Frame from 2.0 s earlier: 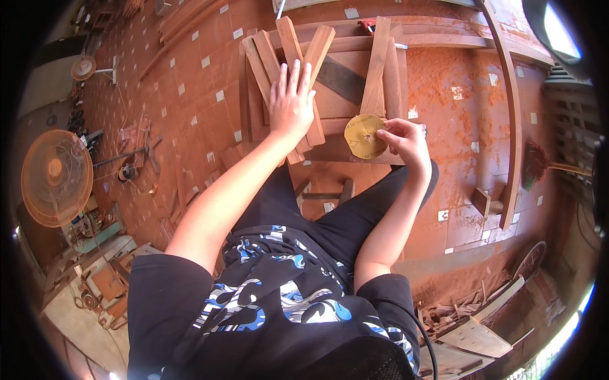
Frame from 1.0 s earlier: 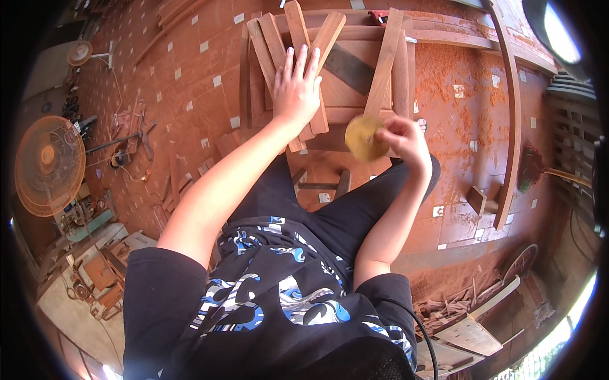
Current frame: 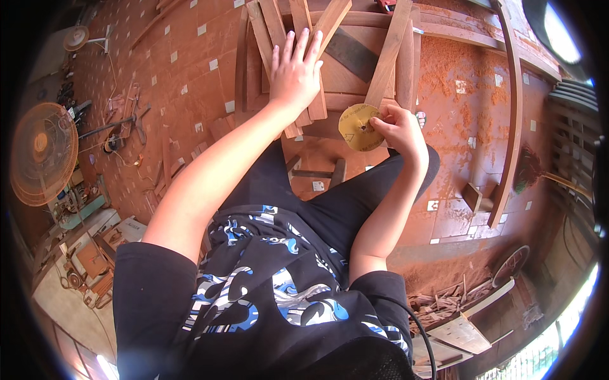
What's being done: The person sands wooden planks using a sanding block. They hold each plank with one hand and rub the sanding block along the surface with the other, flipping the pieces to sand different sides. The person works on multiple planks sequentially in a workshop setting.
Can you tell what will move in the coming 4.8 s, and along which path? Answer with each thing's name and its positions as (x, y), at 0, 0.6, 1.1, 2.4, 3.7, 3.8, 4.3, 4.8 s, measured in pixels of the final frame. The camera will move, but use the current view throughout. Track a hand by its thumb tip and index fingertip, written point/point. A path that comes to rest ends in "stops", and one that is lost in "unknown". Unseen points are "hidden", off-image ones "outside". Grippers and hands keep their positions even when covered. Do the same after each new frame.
yellow round sanding disc: (362, 127) (357, 123) (382, 51) (403, 33) (392, 76) (380, 114) (390, 71) (407, 56)
long wooden plank: (386, 59) (387, 60) (386, 74) (395, 74) (397, 74) (396, 69) (398, 69) (396, 74)
right hand: (375, 117)/(381, 121) (366, 126)/(377, 132) (393, 52)/(405, 65) (410, 39)/(419, 52) (396, 82)/(394, 90) (383, 116)/(383, 123) (400, 74)/(409, 92) (415, 63)/(422, 79)

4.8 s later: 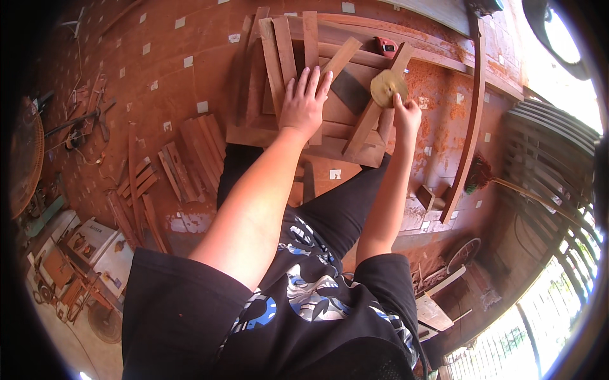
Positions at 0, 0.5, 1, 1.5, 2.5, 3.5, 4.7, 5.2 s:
yellow round sanding disc: (388, 88) (393, 96) (384, 90) (383, 88) (360, 135) (377, 107) (362, 133) (395, 71)
right hand: (394, 96)/(397, 110) (381, 99)/(390, 91) (372, 103)/(378, 94) (372, 88)/(401, 89) (349, 137)/(377, 132) (369, 108)/(394, 107) (354, 133)/(378, 129) (388, 72)/(410, 75)

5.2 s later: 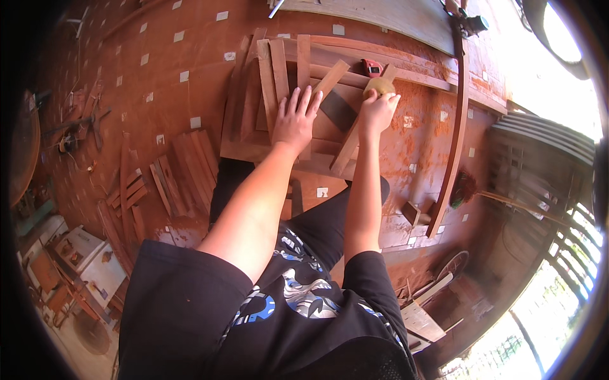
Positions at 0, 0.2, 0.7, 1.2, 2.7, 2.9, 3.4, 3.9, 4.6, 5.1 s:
yellow round sanding disc: (380, 90) (385, 85) (348, 155) (388, 79) (376, 94) (358, 135) (365, 112) (378, 86) (361, 118) (378, 86)
long wooden plank: (360, 123) (360, 125) (366, 115) (360, 124) (363, 122) (372, 112) (372, 110) (365, 120) (373, 112) (362, 120)
right hand: (373, 91)/(394, 94) (377, 87)/(397, 89) (340, 155)/(362, 151) (382, 80)/(398, 84) (372, 97)/(388, 96) (353, 138)/(371, 134) (360, 114)/(380, 111) (372, 89)/(392, 86) (356, 119)/(377, 115) (374, 89)/(393, 88)

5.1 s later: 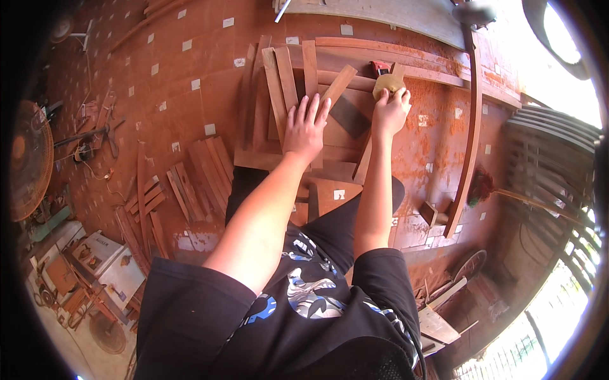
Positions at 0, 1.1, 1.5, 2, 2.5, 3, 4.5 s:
yellow round sanding disc: (388, 87) (396, 77) (366, 165) (383, 86) (376, 116) (370, 146) (360, 173)
long wooden plank: (374, 123) (377, 126) (384, 117) (376, 125) (381, 120) (387, 110) (381, 122)
right hand: (384, 91)/(404, 90) (391, 81)/(405, 80) (361, 166)/(378, 160) (380, 91)/(396, 85) (373, 120)/(390, 116) (366, 148)/(382, 142) (365, 169)/(368, 175)

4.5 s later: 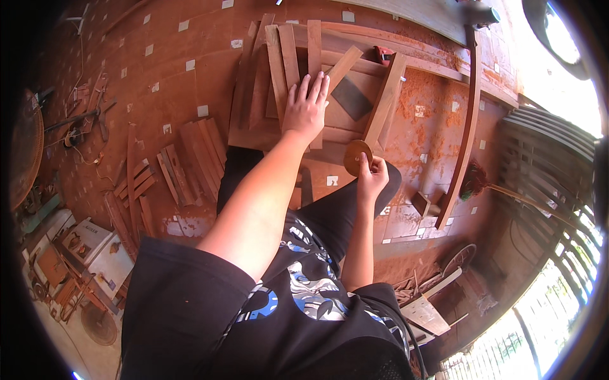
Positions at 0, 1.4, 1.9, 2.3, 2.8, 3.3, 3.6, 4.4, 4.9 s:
yellow round sanding disc: (358, 158) (348, 68) (344, 62) (349, 47) (348, 61) (340, 63) (339, 61) (352, 47) (349, 50)
left hand: (326, 102)/(327, 76) (317, 108)/(338, 83) (318, 108)/(335, 83) (325, 104)/(324, 78) stops
right hand: (364, 153)/(366, 160) (354, 72)/(371, 62) (325, 57)/(368, 43) (335, 44)/(369, 30) (333, 51)/(362, 31) (330, 55)/(360, 41) (317, 66)/(351, 46) (331, 47)/(357, 33) (338, 53)/(346, 36)

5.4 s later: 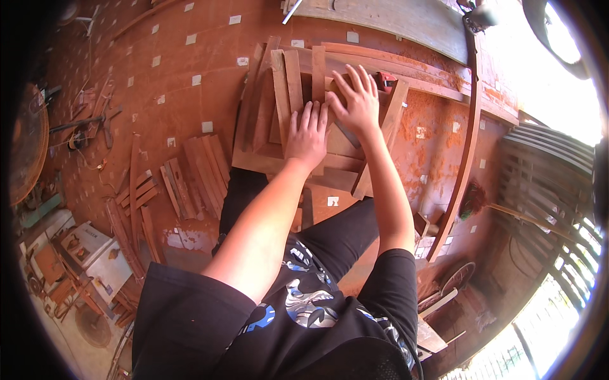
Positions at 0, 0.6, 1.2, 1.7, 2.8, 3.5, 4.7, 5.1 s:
yellow round sanding disc: (341, 89) (341, 88) (335, 90) (334, 93) (336, 89) (334, 95) (330, 98) (335, 90)
right hand: (330, 93)/(337, 70) (329, 97)/(328, 78) (337, 89)/(336, 76) (326, 92)/(326, 80) (344, 82)/(345, 71) (333, 92)/(335, 79) (332, 97)/(336, 84) (342, 86)/(345, 75)

